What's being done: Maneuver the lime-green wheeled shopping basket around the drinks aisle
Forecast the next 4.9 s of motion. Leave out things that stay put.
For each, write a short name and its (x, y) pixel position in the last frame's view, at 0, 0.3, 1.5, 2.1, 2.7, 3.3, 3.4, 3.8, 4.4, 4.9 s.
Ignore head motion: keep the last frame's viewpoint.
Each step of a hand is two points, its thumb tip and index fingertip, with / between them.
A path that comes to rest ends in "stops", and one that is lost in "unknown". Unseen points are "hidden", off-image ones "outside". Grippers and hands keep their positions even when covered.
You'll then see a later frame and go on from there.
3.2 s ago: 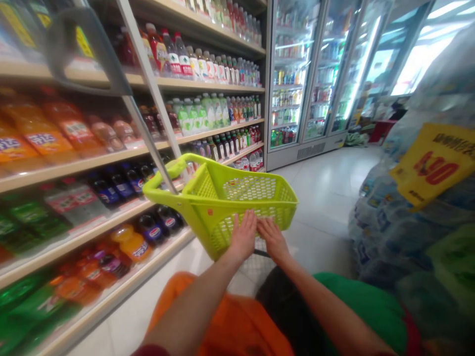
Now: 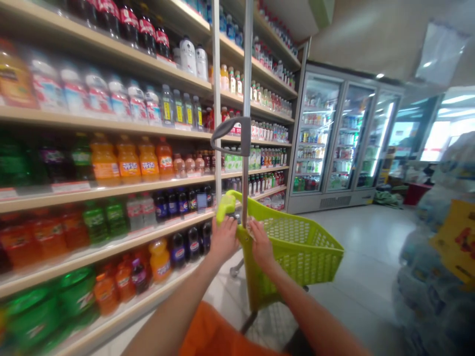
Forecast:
small white wipe: (250, 225) (256, 169) (259, 231) (295, 234) (302, 231) (295, 228) (301, 227) (284, 222) (289, 226) (263, 225)
left hand: (238, 238)/(239, 223) (241, 239)/(242, 222) (252, 237)/(250, 226) (276, 240)/(271, 227) (272, 238)/(268, 220) (262, 235)/(257, 223) (259, 233)/(254, 222) (257, 236)/(252, 225) (292, 237)/(290, 222) (266, 235)/(264, 222)
right hand: (255, 233)/(249, 217) (257, 187)/(248, 177) (266, 244)/(257, 227) (298, 242)/(290, 229) (306, 246)/(298, 228) (300, 238)/(292, 222) (304, 237)/(296, 221) (286, 231)/(279, 218) (285, 243)/(290, 219) (293, 242)/(292, 226)

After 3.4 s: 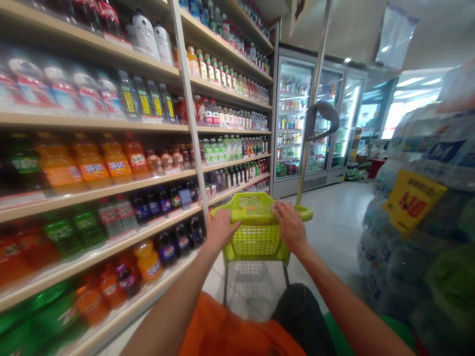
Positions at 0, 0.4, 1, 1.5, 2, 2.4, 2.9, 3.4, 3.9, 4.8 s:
small white wipe: (276, 209) (261, 207) (265, 210) (242, 212) (226, 209) (215, 208) (224, 206) (239, 206) (249, 203) (248, 210)
left hand: (239, 220)/(234, 211) (237, 223)/(232, 214) (268, 219)/(267, 205) (245, 221)/(243, 210) (225, 216)/(227, 205) (220, 212)/(222, 206) (229, 213)/(230, 204) (239, 212)/(240, 205) (252, 212)/(247, 195) (239, 224)/(232, 211)
right hand: (279, 217)/(271, 204) (263, 215)/(256, 203) (263, 225)/(266, 203) (270, 224)/(269, 209) (272, 224)/(269, 209) (273, 225)/(270, 209) (278, 224)/(275, 208) (279, 225)/(273, 210) (251, 213)/(246, 203) (263, 217)/(254, 210)

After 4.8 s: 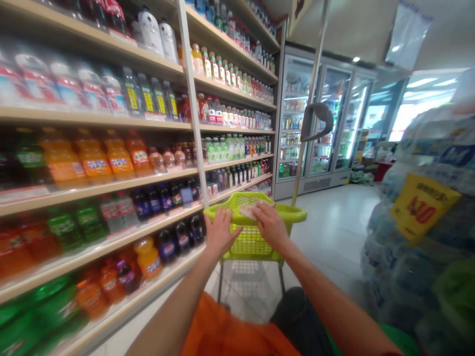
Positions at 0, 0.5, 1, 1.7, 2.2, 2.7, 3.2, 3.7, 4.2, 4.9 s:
lime-green shopping cart: (252, 226) (252, 226) (254, 227) (252, 226) (252, 226) (250, 227) (247, 227) (243, 228) stops
small white wipe: (249, 211) (270, 207) (299, 207) (257, 211) (263, 212) (272, 211) (287, 209) (277, 208) (261, 207) (250, 208)
left hand: (239, 225)/(233, 211) (237, 222)/(232, 211) (237, 223)/(232, 210) (235, 225)/(232, 210) (232, 226)/(229, 211) (230, 227)/(226, 211) (228, 227)/(225, 212) (228, 228)/(223, 212) (230, 230)/(225, 212) (228, 232)/(226, 213)
right hand: (264, 218)/(254, 211) (282, 214)/(274, 200) (299, 213)/(294, 205) (262, 221)/(256, 209) (271, 220)/(265, 209) (276, 218)/(273, 207) (288, 222)/(281, 209) (279, 218)/(273, 206) (262, 216)/(258, 205) (251, 215)/(247, 203)

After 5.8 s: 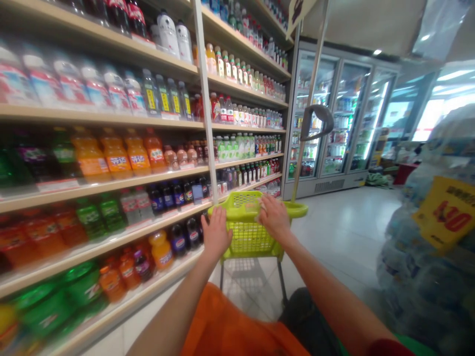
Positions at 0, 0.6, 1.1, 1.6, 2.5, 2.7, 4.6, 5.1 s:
small white wipe: (262, 204) (262, 207) (230, 208) (222, 206) (229, 206) (216, 202) (283, 201) (279, 201)
left hand: (228, 228)/(226, 210) (262, 216)/(260, 205) (229, 213)/(230, 204) (221, 210)/(223, 202) (231, 210)/(233, 202) (219, 207)/(220, 201) unknown
right hand: (260, 210)/(257, 199) (268, 213)/(271, 193) (268, 213)/(271, 198) (265, 216)/(268, 200) (266, 218)/(269, 203) (265, 218)/(268, 203) (285, 208)/(280, 202) (277, 209)/(273, 203)

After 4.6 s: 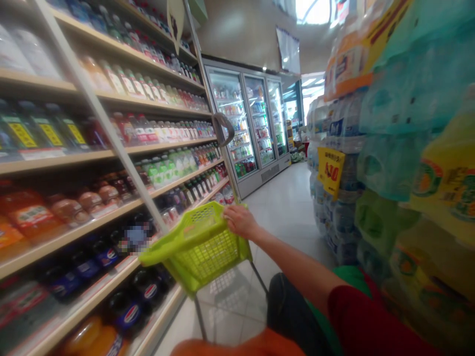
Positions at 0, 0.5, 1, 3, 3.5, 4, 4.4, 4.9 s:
small white wipe: (226, 211) (222, 212) (230, 207) (228, 217) (226, 209) (220, 216) (225, 210) (215, 217)
right hand: (231, 217)/(224, 212) (223, 221)/(217, 216) (233, 213)/(225, 207) (229, 219)/(224, 216) (227, 214)/(222, 210) (226, 219)/(219, 213) (228, 215)/(221, 209) (215, 220)/(209, 214)

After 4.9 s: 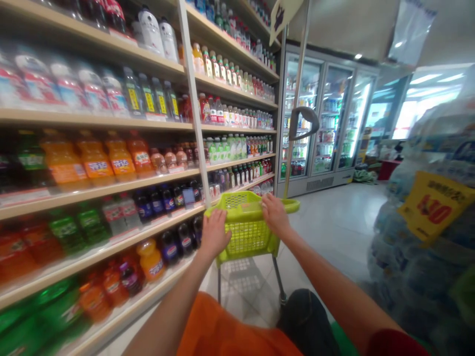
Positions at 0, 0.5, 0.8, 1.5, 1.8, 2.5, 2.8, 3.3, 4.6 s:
small white wipe: (263, 204) (263, 205) (253, 206) (250, 208) (259, 205) (266, 203) (245, 209) (254, 207) hidden
left hand: (227, 230)/(227, 212) (227, 231)/(227, 213) (224, 232)/(226, 214) (224, 231)/(222, 211) (224, 233)/(223, 213) (222, 231)/(221, 213) (226, 233)/(225, 215) (239, 228)/(235, 218) (266, 241)/(259, 218)
right hand: (263, 207)/(259, 199) (262, 208)/(258, 200) (256, 211)/(251, 203) (253, 213)/(251, 202) (262, 211)/(258, 202) (264, 204)/(262, 199) (245, 211)/(242, 206) (255, 211)/(251, 206) (284, 213)/(280, 209)

